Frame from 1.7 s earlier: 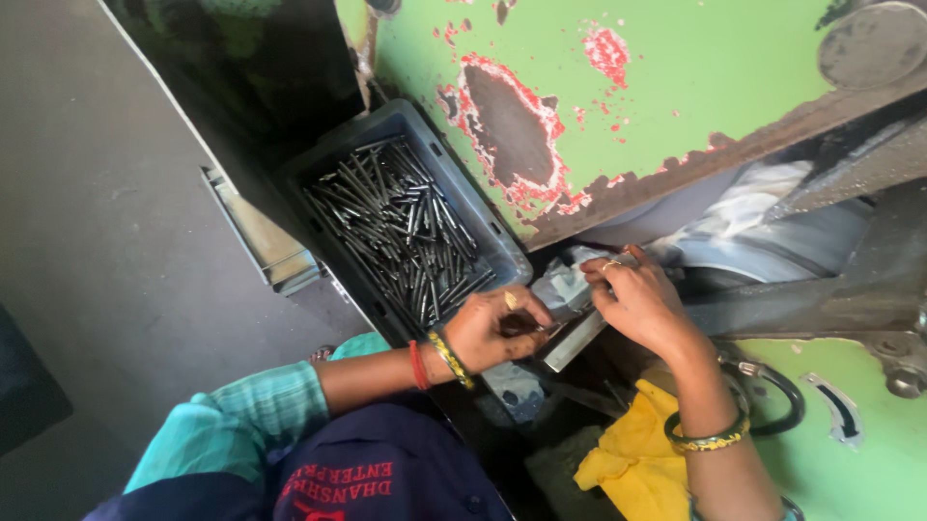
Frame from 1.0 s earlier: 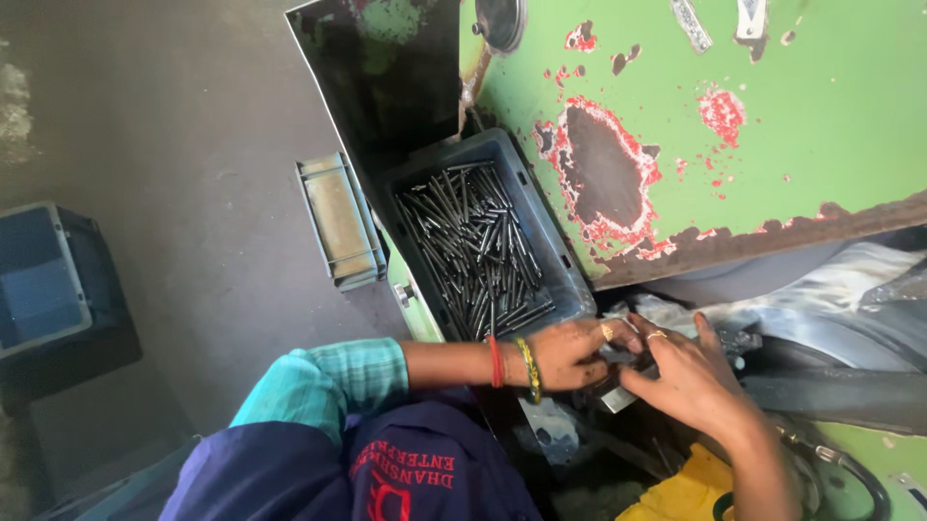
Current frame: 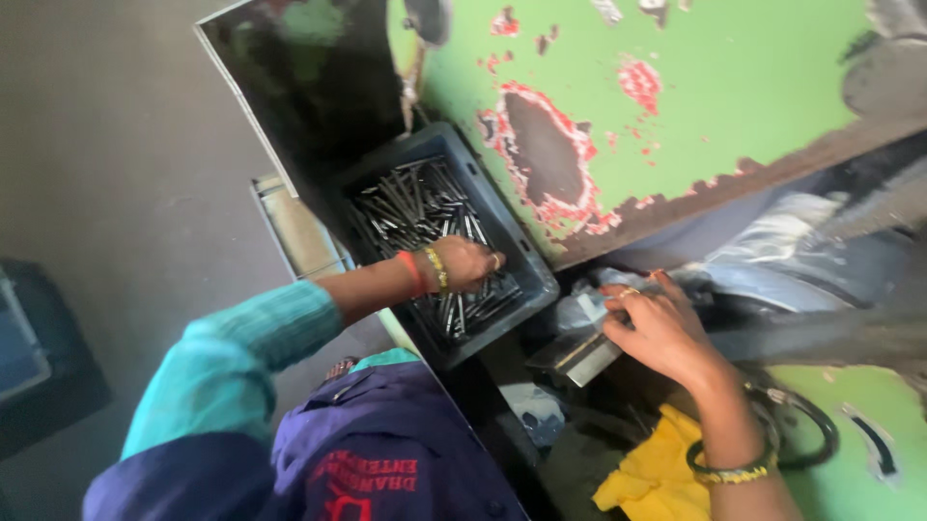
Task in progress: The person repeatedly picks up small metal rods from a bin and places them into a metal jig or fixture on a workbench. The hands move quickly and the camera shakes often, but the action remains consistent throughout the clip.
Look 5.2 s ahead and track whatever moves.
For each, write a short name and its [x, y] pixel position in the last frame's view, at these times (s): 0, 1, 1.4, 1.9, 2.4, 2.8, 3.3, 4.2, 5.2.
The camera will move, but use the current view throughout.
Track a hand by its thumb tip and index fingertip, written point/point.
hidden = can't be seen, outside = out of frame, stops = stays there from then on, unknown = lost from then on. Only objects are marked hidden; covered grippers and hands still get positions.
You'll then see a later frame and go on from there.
small steel rod: hidden [584, 355] [577, 355] [583, 348] [585, 346] [586, 340] [597, 339] hidden hidden
small steel rod: hidden hidden hidden hidden hidden hidden [486, 270] hidden [575, 353]
left hand: [479, 282]/[497, 265] [567, 348]/[595, 321] [507, 279]/[521, 272] [466, 243]/[465, 242] [467, 233]/[467, 233] [468, 218]/[467, 214] [476, 284]/[479, 267] [589, 316]/[604, 306] [523, 311]/[525, 301]
right hand: [610, 324]/[611, 305] [602, 339]/[598, 291] [594, 341]/[602, 296] [608, 329]/[613, 293] [612, 323]/[617, 297] [615, 318]/[618, 298] [621, 313]/[620, 300] [585, 343]/[599, 278] [603, 324]/[606, 304]

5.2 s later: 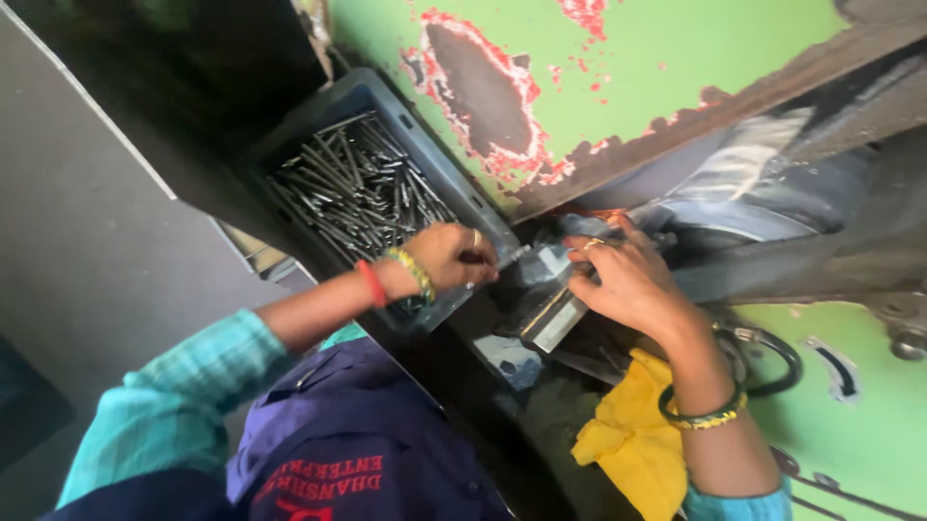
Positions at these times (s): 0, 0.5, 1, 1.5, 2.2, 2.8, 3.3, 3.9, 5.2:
small steel rod: [501, 265] [561, 298] [555, 308] [549, 317] [554, 311] hidden hidden hidden hidden
small steel rod: hidden hidden hidden [472, 254] [501, 238] [560, 303] [553, 309] [547, 314] hidden
left hand: [488, 275]/[489, 263] [552, 316]/[552, 296] [554, 290]/[564, 276] [452, 274]/[454, 270] [486, 242]/[495, 226] [539, 326]/[547, 301] [530, 301]/[553, 260] [419, 224]/[416, 224] [544, 297]/[545, 271]
right hand: [573, 278]/[574, 255] [589, 267]/[577, 247] [565, 301]/[569, 228] [567, 296]/[574, 247] [581, 279]/[580, 252] [601, 259]/[587, 249] [555, 310]/[563, 236] [569, 289]/[576, 243] [565, 305]/[569, 231]

